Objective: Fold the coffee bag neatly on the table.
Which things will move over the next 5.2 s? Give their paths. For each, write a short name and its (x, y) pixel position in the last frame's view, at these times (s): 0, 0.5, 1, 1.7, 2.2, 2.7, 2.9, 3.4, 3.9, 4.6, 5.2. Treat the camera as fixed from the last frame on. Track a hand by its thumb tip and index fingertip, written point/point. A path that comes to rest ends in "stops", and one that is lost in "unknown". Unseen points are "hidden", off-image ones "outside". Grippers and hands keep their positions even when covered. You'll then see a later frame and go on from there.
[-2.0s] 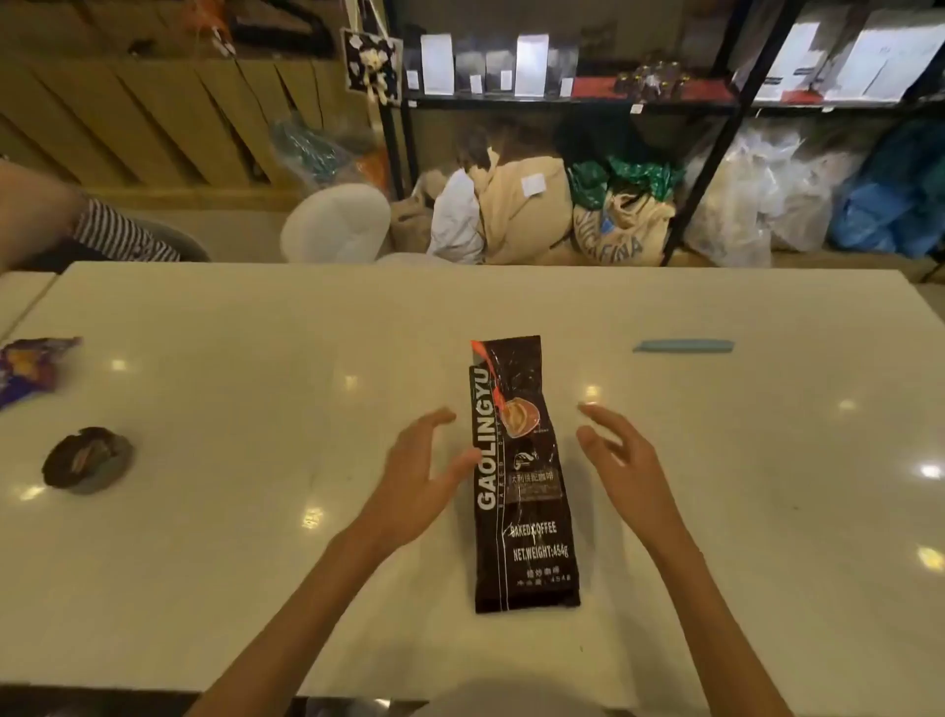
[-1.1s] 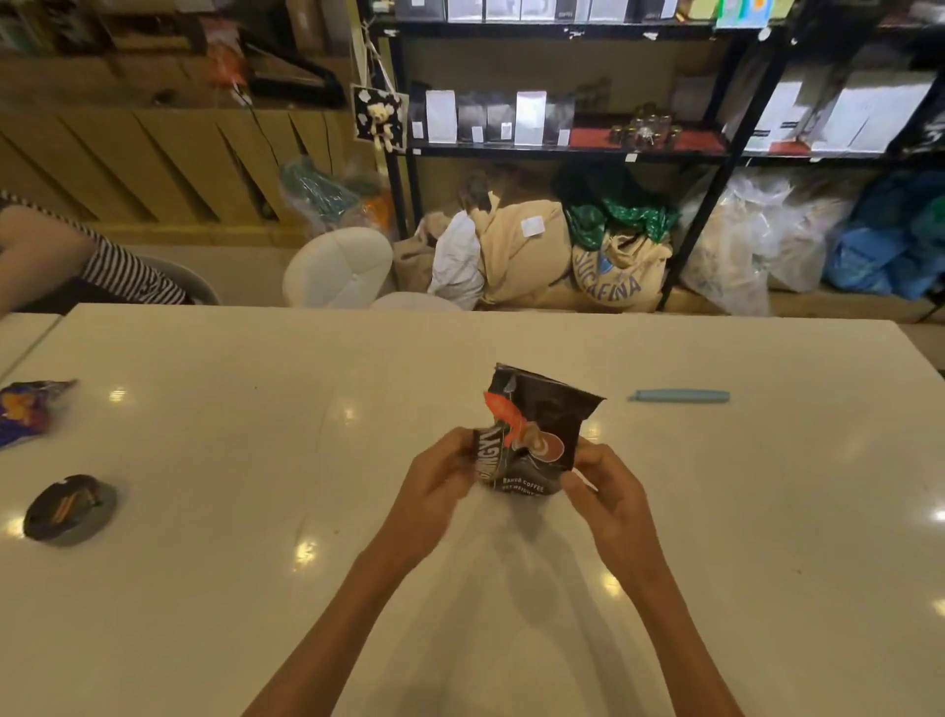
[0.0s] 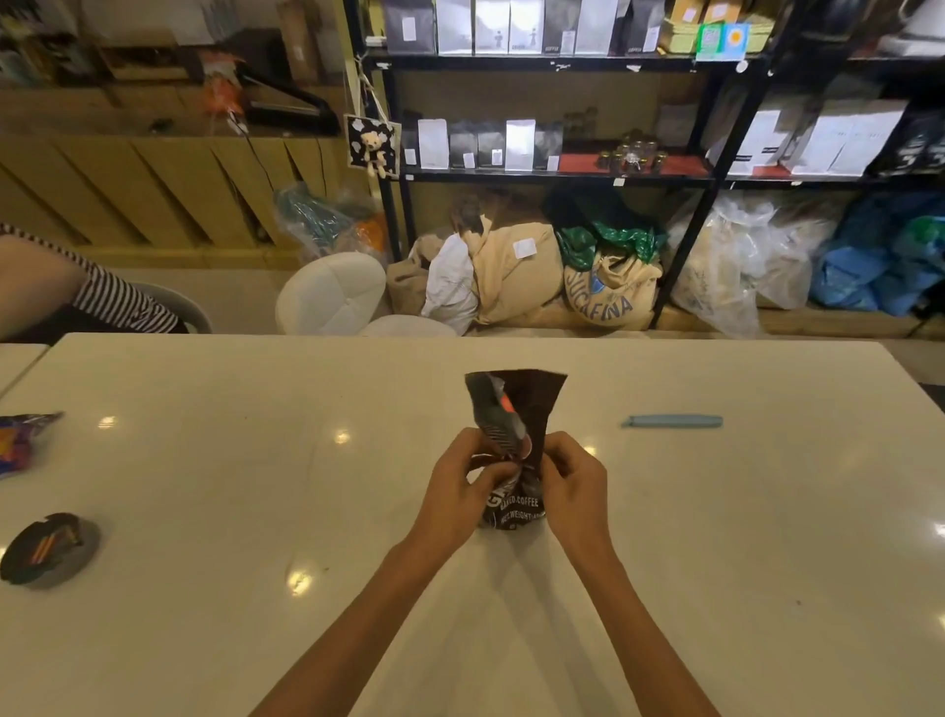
dark brown coffee bag: (515, 458) (514, 462) (508, 449) (500, 443) (491, 457) (511, 448) (511, 448) (514, 451) (506, 499) (510, 464) (521, 475)
left hand: (507, 463)/(514, 442) (519, 447)/(505, 444) (463, 415)/(467, 431) (453, 412)/(476, 421) (442, 403)/(454, 396) (484, 457)/(477, 427) (476, 450)/(492, 440) (479, 432)/(488, 386) (484, 443)/(487, 431) (470, 410)/(480, 417) (474, 408)/(496, 436)
right hand: (535, 450)/(522, 454) (523, 442)/(513, 445) (560, 426)/(550, 436) (544, 417)/(527, 417) (523, 464)/(530, 464) (519, 469)/(539, 446) (535, 457)/(542, 452) (550, 443)/(552, 397) (550, 450)/(552, 434) (545, 392)/(555, 370) (572, 409)/(540, 441)

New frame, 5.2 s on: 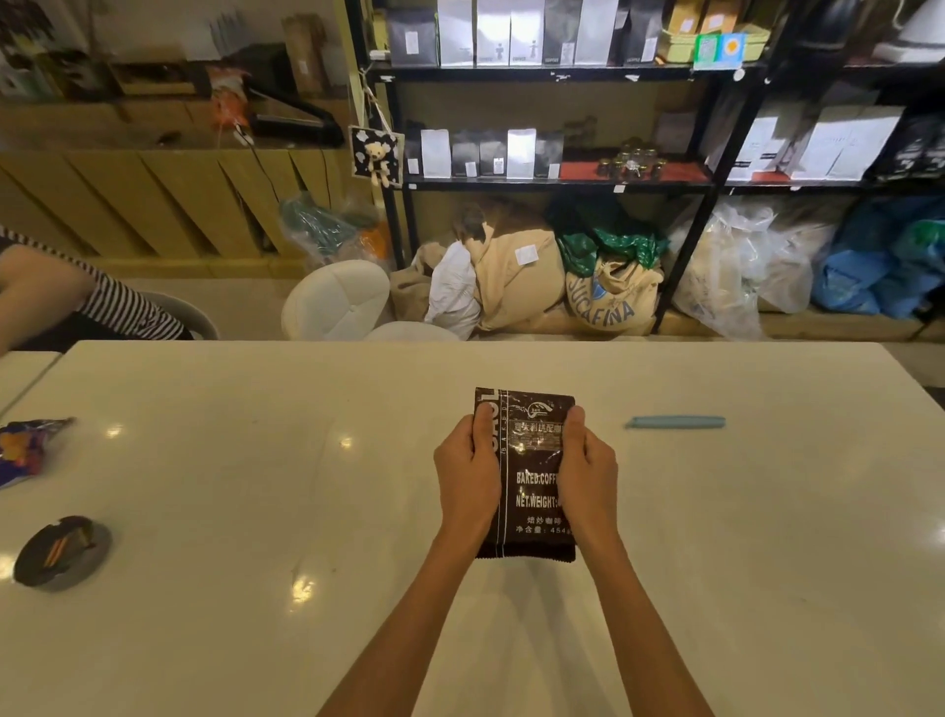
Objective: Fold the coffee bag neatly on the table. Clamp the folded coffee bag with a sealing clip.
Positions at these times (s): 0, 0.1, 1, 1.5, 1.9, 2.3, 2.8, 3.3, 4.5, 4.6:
dark brown coffee bag: (527, 473) (521, 474) (517, 493) (522, 486) (535, 482) (522, 490) (522, 495) (514, 489) (526, 497) (532, 498)
light blue sealing clip: (676, 423) (676, 423) (676, 423) (676, 423) (676, 423) (648, 382) (542, 435) (562, 445) (545, 434) (535, 434)
left hand: (480, 408)/(502, 436) (470, 410)/(496, 436) (476, 457)/(497, 465) (494, 433)/(512, 432) (504, 428)/(522, 422) (483, 439)/(510, 439) (492, 430)/(507, 448) (480, 425)/(497, 442) (505, 450)/(473, 410) (510, 451)/(476, 404)
right hand: (576, 407)/(545, 440) (559, 421)/(538, 438) (516, 434)/(524, 418) (536, 437)/(544, 431) (646, 410)/(637, 398) (655, 409)/(641, 393) (540, 455)/(537, 435) (599, 476)/(592, 464) (567, 452)/(578, 435) (557, 449)/(572, 420)

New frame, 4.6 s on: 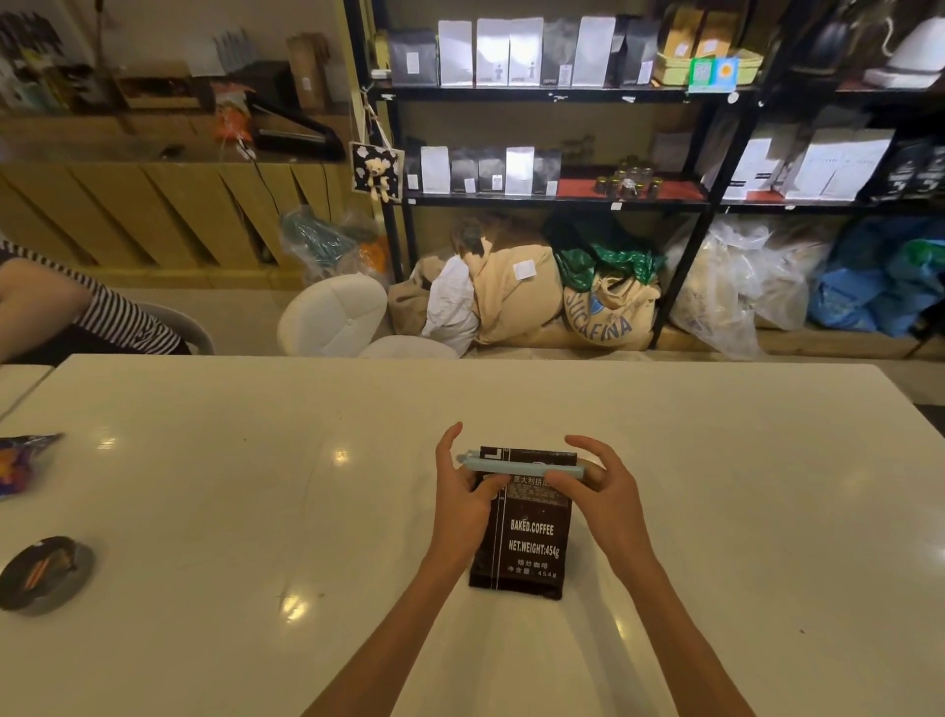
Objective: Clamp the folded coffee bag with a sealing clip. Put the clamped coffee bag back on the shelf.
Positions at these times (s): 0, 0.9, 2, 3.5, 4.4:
dark brown coffee bag: (524, 523) (521, 522) (523, 523) (484, 487) (824, 592)
light blue sealing clip: (523, 467) (507, 463) (514, 465) (452, 440) outside
left hand: (503, 474)/(469, 426) (484, 460)/(481, 452) (481, 460)/(481, 453) (444, 453)/(461, 462) (780, 545)/(776, 543)
right hand: (550, 474)/(565, 444) (542, 467)/(548, 445) (541, 465)/(547, 446) (515, 458)/(498, 462) (904, 615)/(844, 591)

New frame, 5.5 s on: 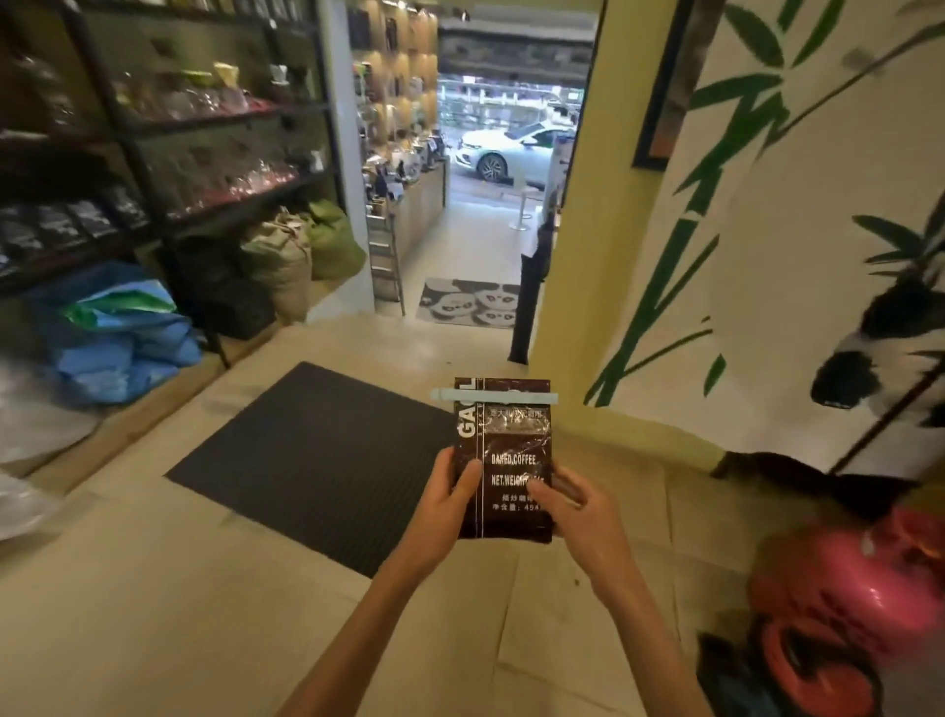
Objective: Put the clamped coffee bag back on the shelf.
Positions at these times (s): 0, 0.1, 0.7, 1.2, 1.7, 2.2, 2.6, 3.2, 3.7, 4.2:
dark brown coffee bag: (503, 460) (467, 407) (124, 341) outside outside outside outside outside outside outside
light blue sealing clip: (496, 396) (457, 354) (75, 310) outside outside outside outside outside outside outside
left hand: (478, 464)/(480, 447) (447, 412)/(447, 401) (105, 352)/(102, 353) outside outside outside outside outside outside outside
right hand: (527, 480)/(540, 451) (488, 426)/(497, 405) (155, 338)/(142, 323) outside outside outside outside outside outside outside

